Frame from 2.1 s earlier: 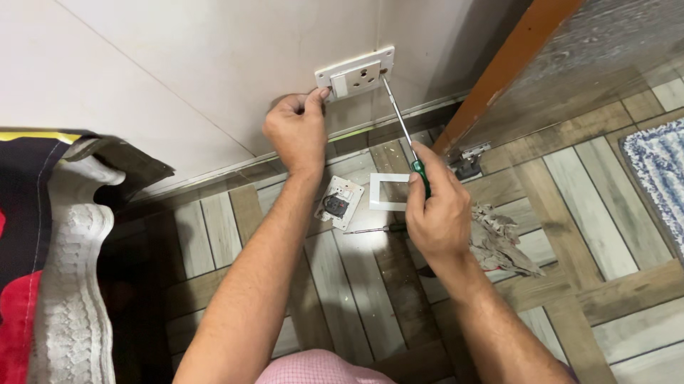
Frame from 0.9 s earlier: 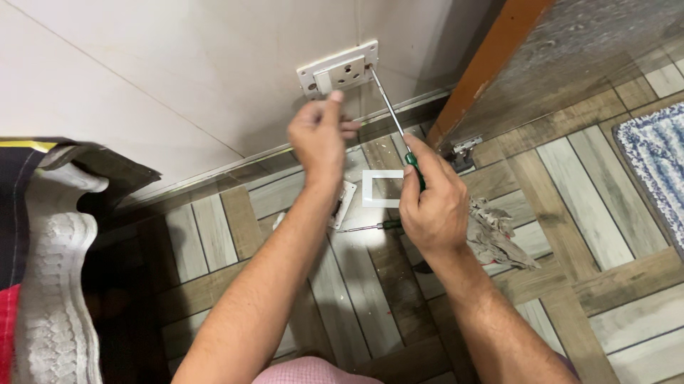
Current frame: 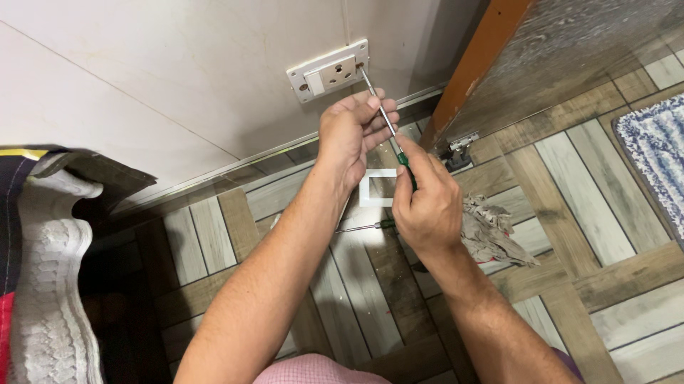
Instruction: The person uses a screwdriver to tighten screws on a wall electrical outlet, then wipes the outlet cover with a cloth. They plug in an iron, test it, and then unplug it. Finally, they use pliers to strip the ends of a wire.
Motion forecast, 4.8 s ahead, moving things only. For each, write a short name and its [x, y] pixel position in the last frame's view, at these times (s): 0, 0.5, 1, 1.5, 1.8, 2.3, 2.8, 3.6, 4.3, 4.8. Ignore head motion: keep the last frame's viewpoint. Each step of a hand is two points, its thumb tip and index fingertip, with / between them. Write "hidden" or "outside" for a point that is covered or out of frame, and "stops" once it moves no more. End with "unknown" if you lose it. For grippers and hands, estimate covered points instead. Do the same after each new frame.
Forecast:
long screwdriver with bright green handle: [395, 137] [393, 133] [394, 137] [397, 137] [398, 138] [398, 142] [397, 142] [398, 140] [399, 154] [405, 151]
left hand: [374, 98]/[382, 94] [372, 97]/[380, 92] [372, 97]/[379, 93] [375, 95]/[384, 91] [376, 93]/[383, 90] [381, 92]/[384, 92] [383, 92]/[383, 94] [381, 91]/[383, 96] [343, 77]/[354, 101] [321, 145]/[314, 132]
right hand: [403, 164]/[401, 134] [404, 169]/[397, 136] [399, 163]/[396, 136] [399, 163]/[392, 132] [401, 151]/[404, 142] [400, 153]/[398, 152] [399, 161]/[392, 170] [402, 160]/[391, 171] [399, 183]/[400, 171] [388, 154]/[388, 155]

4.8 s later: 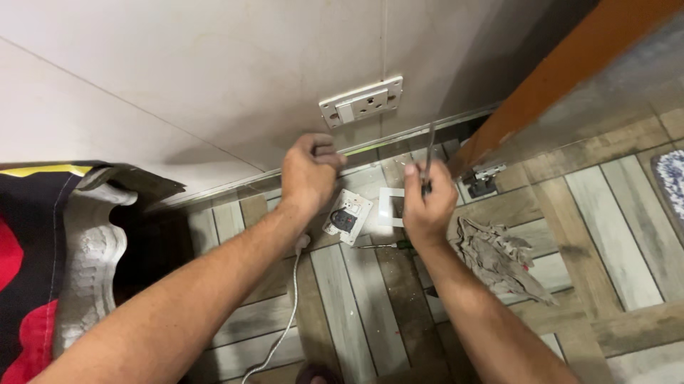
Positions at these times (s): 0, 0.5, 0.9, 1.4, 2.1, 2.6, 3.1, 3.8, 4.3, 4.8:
long screwdriver with bright green handle: [429, 165] [398, 110] [387, 127] [398, 128] [360, 275] [355, 299] stops
white rectangular outlet cover frame: [398, 207] [398, 207] [398, 207] [398, 207] [398, 207] [402, 207] [368, 233] [341, 249] hidden hidden
crumpled grey-beige cloth: [498, 259] [498, 259] [498, 259] [498, 259] [498, 259] [498, 259] [498, 259] [468, 271] [373, 256] [374, 251]
white three-pin plug with cord: [302, 241] [302, 241] [302, 241] [302, 241] [297, 211] [307, 222] [292, 241] stops
left hand: [341, 154]/[334, 139] [341, 142]/[328, 115] [335, 110]/[328, 112] [333, 112]/[327, 120] [305, 204]/[304, 203] [316, 212]/[316, 208] [362, 222]/[355, 199] [286, 236]/[336, 191] [345, 214]/[383, 196] [351, 200]/[386, 195]
right hand: [411, 168]/[410, 169] [395, 131]/[404, 93] [392, 132]/[402, 90] [406, 141]/[412, 103] [388, 261]/[381, 258] [409, 215]/[416, 181] [382, 218]/[383, 212] [469, 248]/[464, 232] [366, 225]/[364, 218] [369, 208]/[372, 205]

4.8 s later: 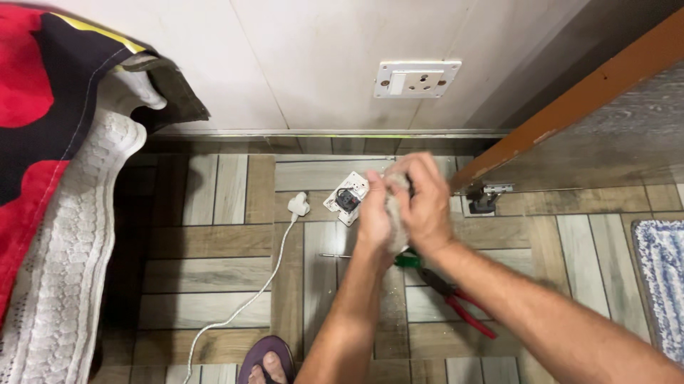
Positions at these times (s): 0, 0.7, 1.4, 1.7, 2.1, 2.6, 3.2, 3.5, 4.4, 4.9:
white rectangular outlet cover frame: hidden [344, 197] [361, 185] [348, 200] [338, 212] [378, 223] [416, 123] [419, 90] [418, 78] [419, 78]
crumpled grey-beige cloth: [399, 209] [409, 202] [372, 201] [383, 222] [420, 252] [429, 243] stops
left hand: [371, 173]/[403, 177] [285, 183]/[335, 140] [324, 170]/[372, 147] [309, 168]/[351, 151] [320, 178]/[348, 180] [362, 181]/[386, 209] [379, 123]/[375, 108] [381, 93]/[378, 78] [378, 80]/[375, 78] [381, 81]/[376, 78]
right hand: [396, 175]/[398, 174] [441, 164]/[436, 165] [365, 219]/[360, 210] [392, 239]/[385, 232] [430, 251]/[415, 233] [399, 196]/[396, 185] [445, 133]/[448, 128] [451, 100]/[456, 98] [453, 82]/[456, 86] [447, 87]/[452, 92]

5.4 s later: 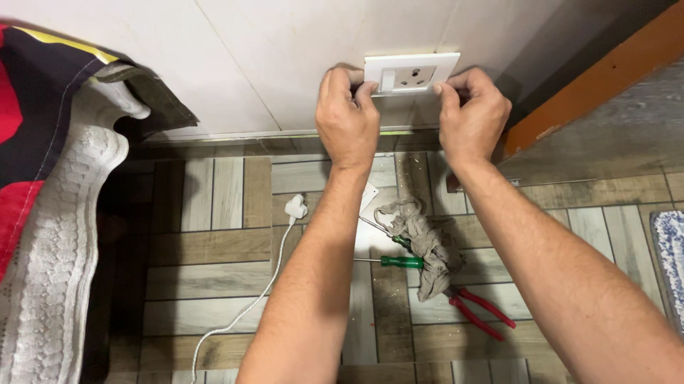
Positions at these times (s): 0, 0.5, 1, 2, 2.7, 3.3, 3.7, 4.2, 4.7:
left hand: [368, 82]/[359, 82] [369, 80]/[358, 83] [376, 66]/[365, 79] [381, 80]/[362, 87] [374, 92]/[353, 95] [377, 93]/[353, 103] [390, 70]/[375, 99] [376, 87]/[357, 105] [368, 73]/[348, 105]
right hand: [442, 83]/[450, 90] [445, 67]/[455, 83] [450, 56]/[458, 82] [446, 71]/[457, 83] [415, 99]/[435, 112] [394, 91]/[411, 113] [437, 97]/[440, 115] [441, 90]/[446, 109] [444, 69]/[456, 104]

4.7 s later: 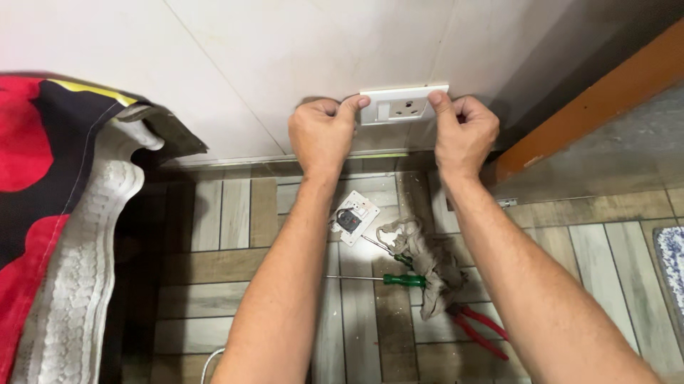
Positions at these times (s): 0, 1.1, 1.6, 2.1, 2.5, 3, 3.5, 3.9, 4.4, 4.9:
crumpled grey-beige cloth: [430, 262] [430, 262] [430, 262] [430, 262] [430, 262] [430, 262] [419, 243] [413, 246] stops
white three-pin plug with cord: [303, 218] [303, 218] [285, 228] [270, 237] [288, 239] [322, 237] [344, 244] [359, 224] [417, 144] [411, 122]
left hand: [365, 95]/[347, 124] [346, 222]/[325, 208] [384, 228]/[379, 218] [169, 302]/[163, 295] [255, 285]/[250, 254] [320, 252]/[332, 239] [323, 248]/[328, 245] [348, 236]/[349, 233] [380, 186]/[378, 167] [395, 144]/[390, 138]
right hand: [435, 90]/[449, 121] [447, 279]/[450, 260] [415, 274]/[411, 256] [280, 224]/[273, 215] [296, 247]/[287, 229] [373, 240]/[384, 210] [426, 240]/[432, 226] [367, 223]/[361, 208] [415, 146]/[432, 139] [405, 123]/[422, 121]

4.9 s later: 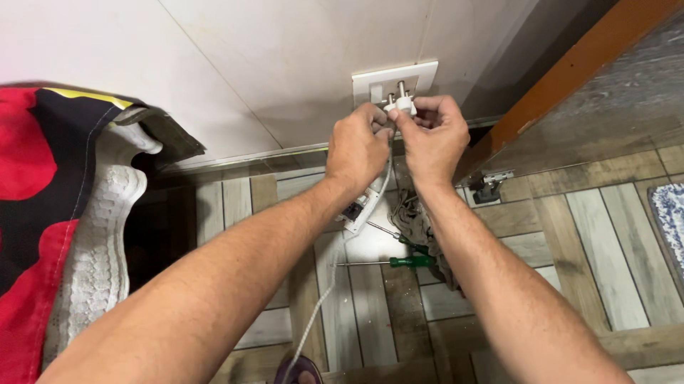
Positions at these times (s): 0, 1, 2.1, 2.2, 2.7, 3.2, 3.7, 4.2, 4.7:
small screwdriver with dark green handle: [399, 237] [399, 237] [399, 237] [399, 237] [399, 237] [399, 237] [399, 237] [399, 235] [431, 207]
crumpled grey-beige cloth: [418, 226] [418, 226] [418, 226] [418, 226] [418, 226] [418, 226] [432, 218] [440, 224] [440, 224]
white three-pin plug with cord: [401, 107] [404, 112] [401, 109] [401, 107] [402, 116] [354, 162] [329, 162] [357, 166] [351, 159]
left hand: [388, 131]/[383, 126] [390, 123]/[384, 125] [387, 117]/[382, 118] [387, 117]/[383, 118] [393, 129]/[381, 120] [358, 181]/[349, 155] [336, 181]/[324, 164] [358, 185]/[352, 159] [356, 178]/[343, 157]
right hand: [396, 109]/[414, 106] [399, 115]/[414, 112] [402, 112]/[414, 107] [401, 112]/[414, 107] [398, 120]/[415, 112] [392, 201]/[391, 193] [429, 250]/[428, 235] [419, 246]/[426, 237] [464, 212]/[454, 224]

